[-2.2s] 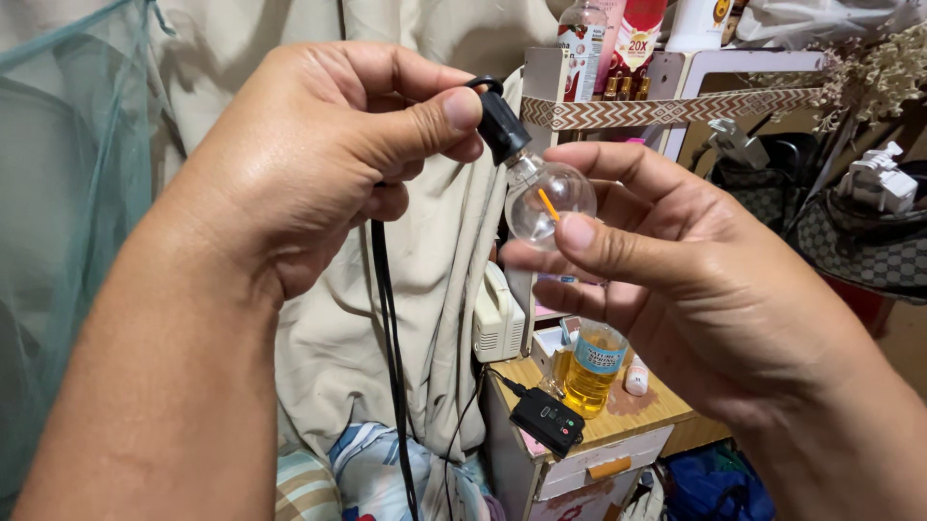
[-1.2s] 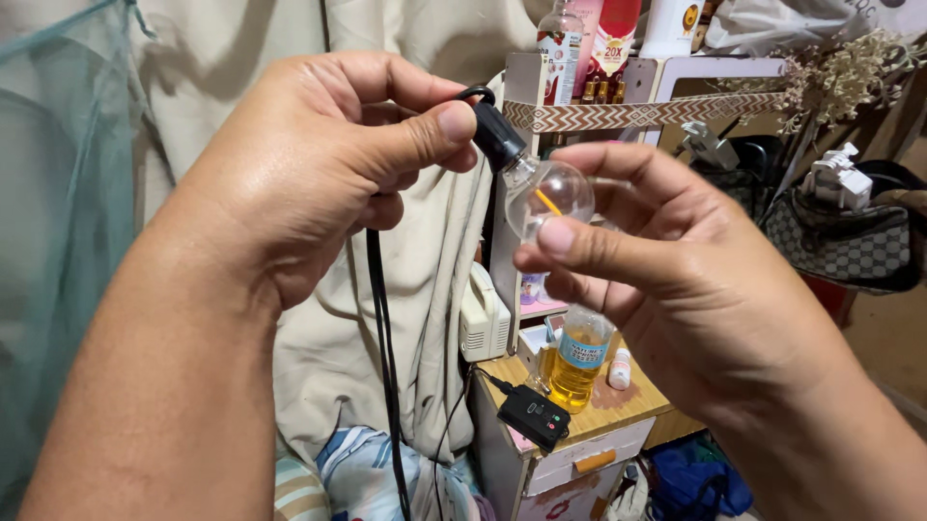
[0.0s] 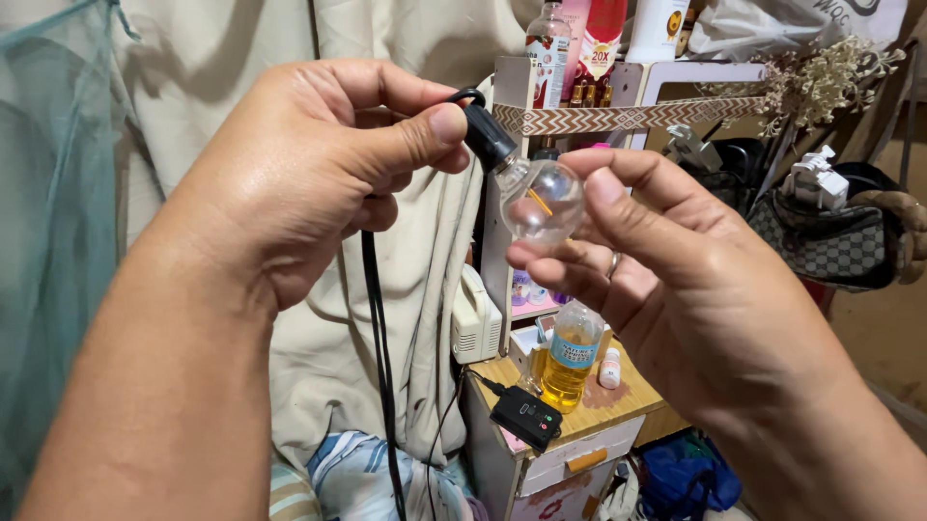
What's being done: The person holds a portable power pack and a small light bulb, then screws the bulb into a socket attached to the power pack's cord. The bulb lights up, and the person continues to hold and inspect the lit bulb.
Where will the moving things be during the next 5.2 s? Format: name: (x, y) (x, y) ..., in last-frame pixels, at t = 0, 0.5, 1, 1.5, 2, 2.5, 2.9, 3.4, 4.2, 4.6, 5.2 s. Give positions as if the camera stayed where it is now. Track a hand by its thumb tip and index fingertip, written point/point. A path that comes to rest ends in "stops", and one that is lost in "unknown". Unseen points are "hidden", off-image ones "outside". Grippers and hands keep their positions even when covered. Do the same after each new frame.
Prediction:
black bulb socket with cord: (487, 136) (488, 142) (486, 138) (488, 144) (487, 144) (486, 145) (486, 145) (483, 142) (485, 142) (483, 142) (470, 148)
left hand: (454, 119)/(458, 119) (457, 124)/(458, 124) (454, 120)/(455, 120) (454, 125)/(457, 125) (455, 126)/(456, 125) (458, 130)/(459, 125) (454, 130)/(458, 124) (452, 127)/(451, 126) (454, 126)/(454, 123) (452, 128)/(453, 129) (442, 136)/(441, 135)
right hand: (594, 191)/(572, 172) (560, 239)/(551, 177) (594, 195)/(556, 180) (559, 240)/(545, 182) (577, 211)/(556, 174) (562, 234)/(558, 189) (574, 216)/(562, 178) (565, 229)/(562, 166) (581, 203)/(544, 187) (559, 224)/(550, 167) (559, 208)/(542, 163)

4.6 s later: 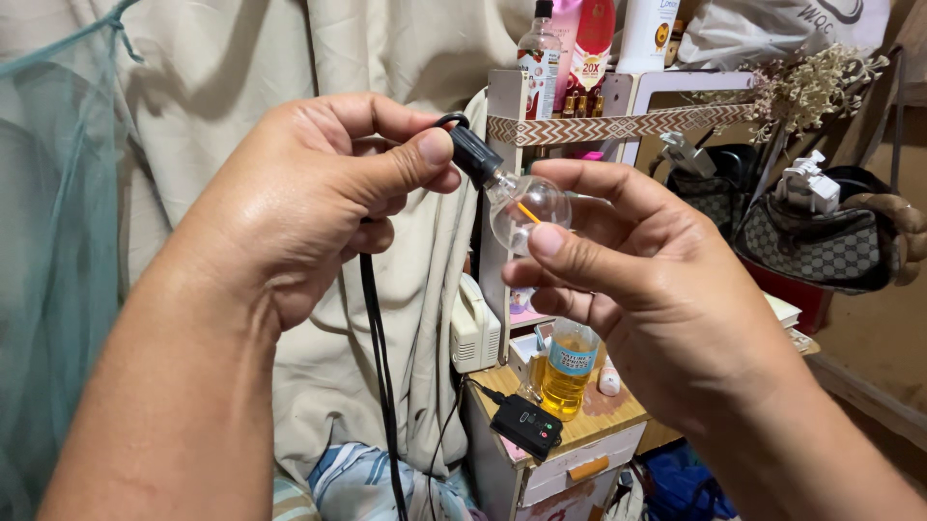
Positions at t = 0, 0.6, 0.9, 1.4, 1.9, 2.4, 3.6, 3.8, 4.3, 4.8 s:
clear globe light bulb: (527, 213) (517, 209) (523, 207) (490, 200) (493, 194) (499, 185) (499, 188) (496, 195) (494, 198) (492, 213)
black bulb socket with cord: (474, 156) (461, 162) (463, 165) (436, 157) (436, 150) (446, 148) (442, 151) (440, 154) (437, 156) (457, 159)
left hand: (444, 143)/(444, 145) (434, 152)/(433, 150) (436, 151)/(432, 153) (409, 144)/(405, 146) (406, 140)/(401, 145) (422, 139)/(416, 138) (414, 141)/(412, 148) (415, 143)/(412, 149) (414, 145)/(410, 151) (440, 147)/(437, 149)
right hand: (548, 235)/(539, 180) (548, 219)/(531, 176) (528, 245)/(525, 192) (524, 192)/(513, 170) (504, 220)/(493, 169) (529, 186)/(520, 153) (509, 221)/(506, 159) (506, 232)/(508, 172) (514, 215)/(506, 164) (482, 245)/(501, 186)

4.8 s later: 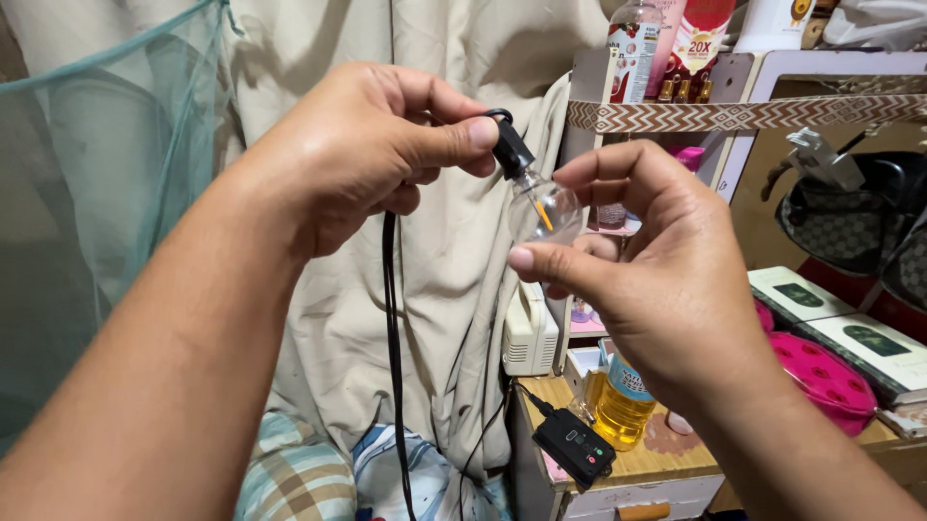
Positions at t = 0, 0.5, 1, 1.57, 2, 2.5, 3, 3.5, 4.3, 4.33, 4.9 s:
clear globe light bulb: (543, 213) (542, 212) (545, 217) (547, 214) (553, 217) (564, 214) (580, 196) (569, 199) (578, 207) stops
black bulb socket with cord: (510, 149) (504, 147) (515, 150) (512, 151) (521, 152) (529, 150) (535, 143) (527, 143) (536, 150) (536, 150) (529, 153)
left hand: (491, 134)/(491, 138) (485, 132)/(482, 138) (495, 137)/(491, 143) (492, 138)/(489, 144) (502, 139)/(498, 144) (511, 142)/(519, 131) (521, 129)/(536, 144) (513, 126)/(528, 144) (524, 131)/(525, 165) (524, 130)/(526, 165) (516, 131)/(525, 159)
right hand: (528, 247)/(558, 183) (552, 220)/(548, 182) (542, 235)/(549, 187) (567, 219)/(562, 189) (540, 247)/(561, 199) (550, 242)/(568, 189) (572, 228)/(586, 171) (576, 214)/(590, 167) (548, 246)/(591, 176) (548, 245)/(591, 176) (621, 178)/(594, 183)

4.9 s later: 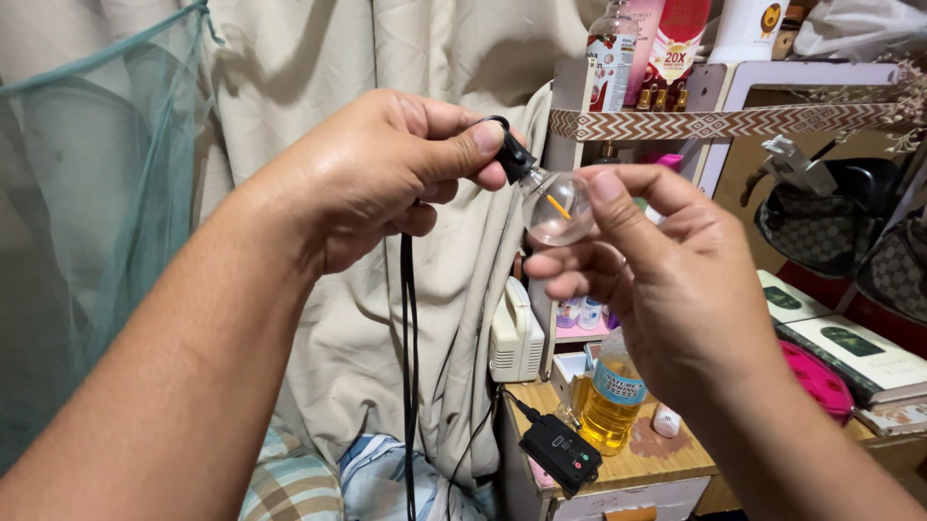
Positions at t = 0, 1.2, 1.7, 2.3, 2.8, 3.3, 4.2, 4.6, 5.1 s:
clear globe light bulb: (558, 207) (557, 204) (558, 202) (571, 193) (575, 190) (572, 186) (569, 183) (565, 181) (558, 186)
black bulb socket with cord: (513, 155) (515, 154) (515, 149) (519, 138) (523, 139) (512, 143) (508, 141) (504, 144) (500, 145)
left hand: (500, 134)/(509, 162) (500, 135)/(511, 162) (499, 130)/(513, 151) (500, 128)/(517, 139) (504, 122)/(522, 135) (491, 118)/(497, 159) (486, 115)/(500, 152) (484, 118)/(498, 154) (480, 122)/(487, 167)
right hand: (603, 179)/(577, 185) (575, 209)/(571, 185) (591, 205)/(578, 166) (607, 188)/(582, 151) (561, 236)/(585, 156) (547, 223)/(573, 153) (557, 216)/(588, 146) (571, 197)/(588, 140) (554, 223)/(571, 150)

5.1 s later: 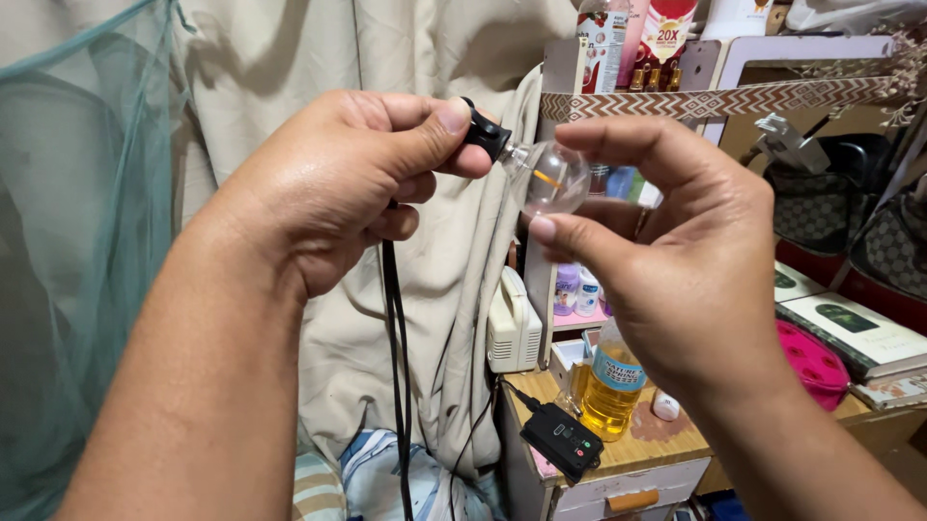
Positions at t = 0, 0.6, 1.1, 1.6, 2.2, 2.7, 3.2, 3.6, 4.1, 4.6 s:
black bulb socket with cord: (487, 135) (487, 143) (492, 142) (490, 144) (480, 143) (480, 144) (481, 150) stops
left hand: (464, 111)/(474, 158) (466, 126)/(480, 152) (473, 121)/(483, 165) (469, 129)/(480, 156) (461, 123)/(472, 160) (458, 127)/(470, 159) (461, 133)/(469, 169) stops
right hand: (545, 215)/(561, 138) (558, 198)/(573, 123) (542, 227)/(575, 154) (560, 185)/(577, 149) (537, 225)/(557, 154) (550, 219)/(564, 144) (542, 216)/(549, 159) (542, 230)/(552, 150) (564, 198)/(563, 141) (541, 230)/(557, 158)

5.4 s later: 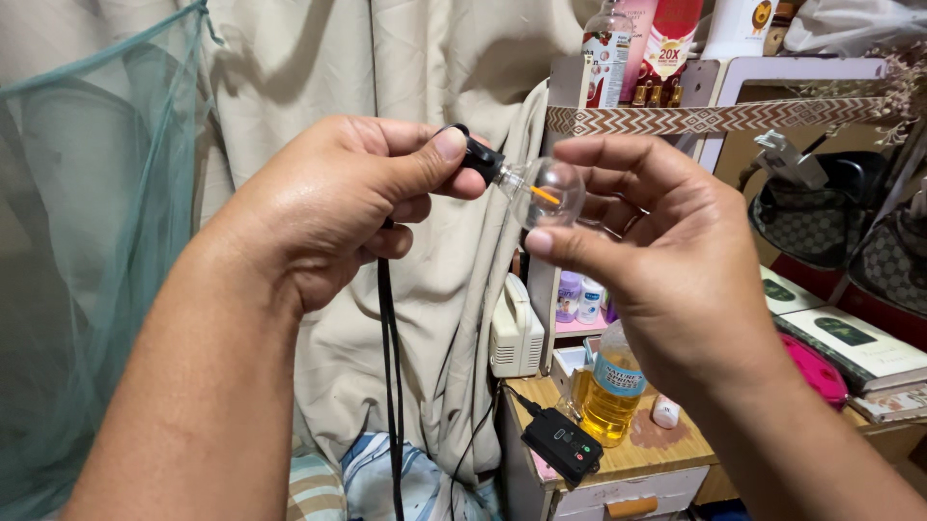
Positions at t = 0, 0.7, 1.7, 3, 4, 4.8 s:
black bulb socket with cord: (482, 159) (479, 161) (485, 164) (491, 176) stops
left hand: (465, 140)/(475, 178) (455, 146)/(473, 170) (462, 150)/(476, 171) (471, 164)/(485, 182) stops
right hand: (541, 239)/(558, 160) (571, 194)/(549, 163) (574, 203)/(561, 170) (548, 248)/(570, 162) (555, 235)/(560, 170) (565, 212)/(563, 163)

